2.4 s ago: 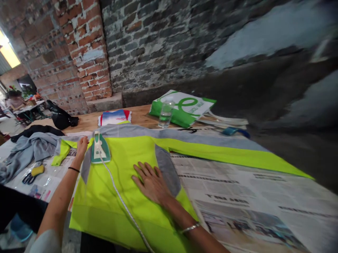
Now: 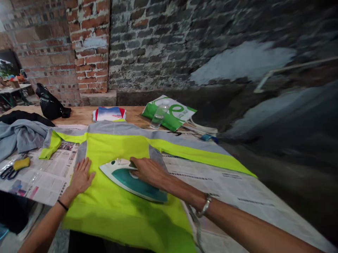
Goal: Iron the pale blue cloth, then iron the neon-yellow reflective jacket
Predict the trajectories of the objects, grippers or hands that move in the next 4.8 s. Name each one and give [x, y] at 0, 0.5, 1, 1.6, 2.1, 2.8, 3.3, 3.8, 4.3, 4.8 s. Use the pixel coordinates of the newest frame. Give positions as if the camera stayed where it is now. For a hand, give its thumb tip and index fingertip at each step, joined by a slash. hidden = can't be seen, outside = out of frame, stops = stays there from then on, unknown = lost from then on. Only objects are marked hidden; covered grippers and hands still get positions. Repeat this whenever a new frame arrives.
white and teal clothes iron: [133, 181] [134, 142] [121, 153] [117, 147] [137, 196] [132, 148] [130, 164] [137, 210] [127, 191] [118, 164]
right hand: [134, 170]/[132, 166] [132, 135]/[134, 133] [121, 145]/[120, 143] [115, 142]/[114, 139] [142, 187]/[137, 185] [134, 142]/[132, 137] [133, 157]/[131, 155] [144, 200]/[137, 193] [130, 183]/[125, 181] [119, 155]/[116, 152]

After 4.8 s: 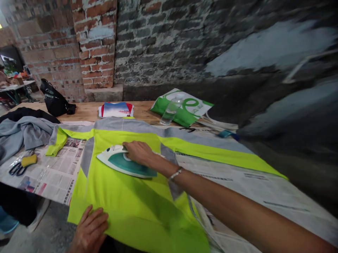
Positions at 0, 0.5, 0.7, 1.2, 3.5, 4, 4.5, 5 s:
white and teal clothes iron: [126, 162] [123, 147] [126, 168] [135, 135] hidden [137, 158] [136, 148] [135, 138]
left hand: [102, 232]/[109, 227] [99, 199]/[100, 189] [103, 183]/[94, 167] [105, 188]/[98, 170] [114, 201]/[100, 174] [116, 201]/[99, 174] [115, 200]/[98, 174] [107, 192]/[95, 170]
right hand: [128, 153]/[125, 150] [125, 141]/[123, 139] [127, 158]/[123, 156] [137, 130]/[134, 127] unknown

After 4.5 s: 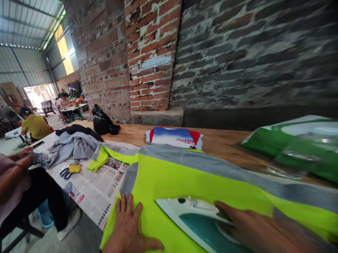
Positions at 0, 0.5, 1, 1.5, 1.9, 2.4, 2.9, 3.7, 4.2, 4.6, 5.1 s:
white and teal clothes iron: [211, 195] [210, 179] [211, 248] [180, 170] [194, 187] [218, 246] [223, 172] outside [202, 184] [194, 211] [186, 244]
left hand: outside/[141, 205] [152, 235]/[137, 198] [148, 224]/[132, 189] [149, 228]/[134, 192] [150, 229]/[134, 191] [148, 225]/[133, 190] [152, 228]/[135, 190] [141, 228]/[132, 193] [137, 237]/[128, 198] [138, 239]/[125, 193] [136, 240]/[125, 193]

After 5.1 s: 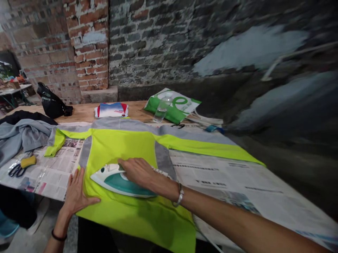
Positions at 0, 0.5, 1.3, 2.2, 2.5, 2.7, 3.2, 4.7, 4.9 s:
white and teal clothes iron: [123, 181] [117, 133] [137, 162] [139, 167] [142, 187] [139, 165] [128, 133] [121, 142] [124, 164]
left hand: [97, 199]/[83, 169] [96, 199]/[83, 170] [94, 192]/[84, 170] [99, 191]/[86, 169] [98, 192]/[87, 169] [98, 193]/[87, 170] [100, 196]/[88, 170] [103, 197]/[86, 170] [103, 198]/[85, 168]
right hand: [127, 168]/[121, 166] [119, 126]/[118, 123] [139, 154]/[135, 150] [141, 160]/[138, 157] [149, 178]/[141, 173] [141, 156]/[137, 152] [131, 127]/[130, 124] [122, 136]/[120, 133] [126, 157]/[123, 155]

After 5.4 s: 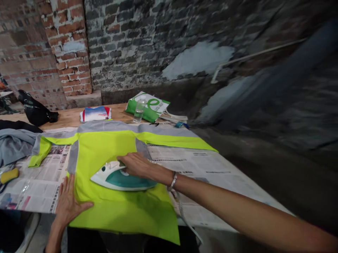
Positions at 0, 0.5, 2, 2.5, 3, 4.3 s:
white and teal clothes iron: [123, 177] [116, 134] [102, 137] [112, 182] [122, 159] [123, 183]
right hand: [124, 168]/[120, 165] [118, 128]/[117, 125] [103, 131]/[101, 128] [114, 172]/[110, 170] [122, 151]/[119, 148] [128, 172]/[125, 169]

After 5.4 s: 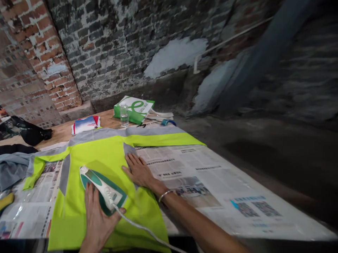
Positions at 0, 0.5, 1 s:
white and teal clothes iron: [104, 190] [112, 173] [115, 158]
left hand: [117, 205]/[97, 182] [118, 188]/[115, 174] [119, 177]/[118, 166]
right hand: [124, 167]/[125, 157] [128, 162]/[126, 154] [128, 160]/[126, 152]

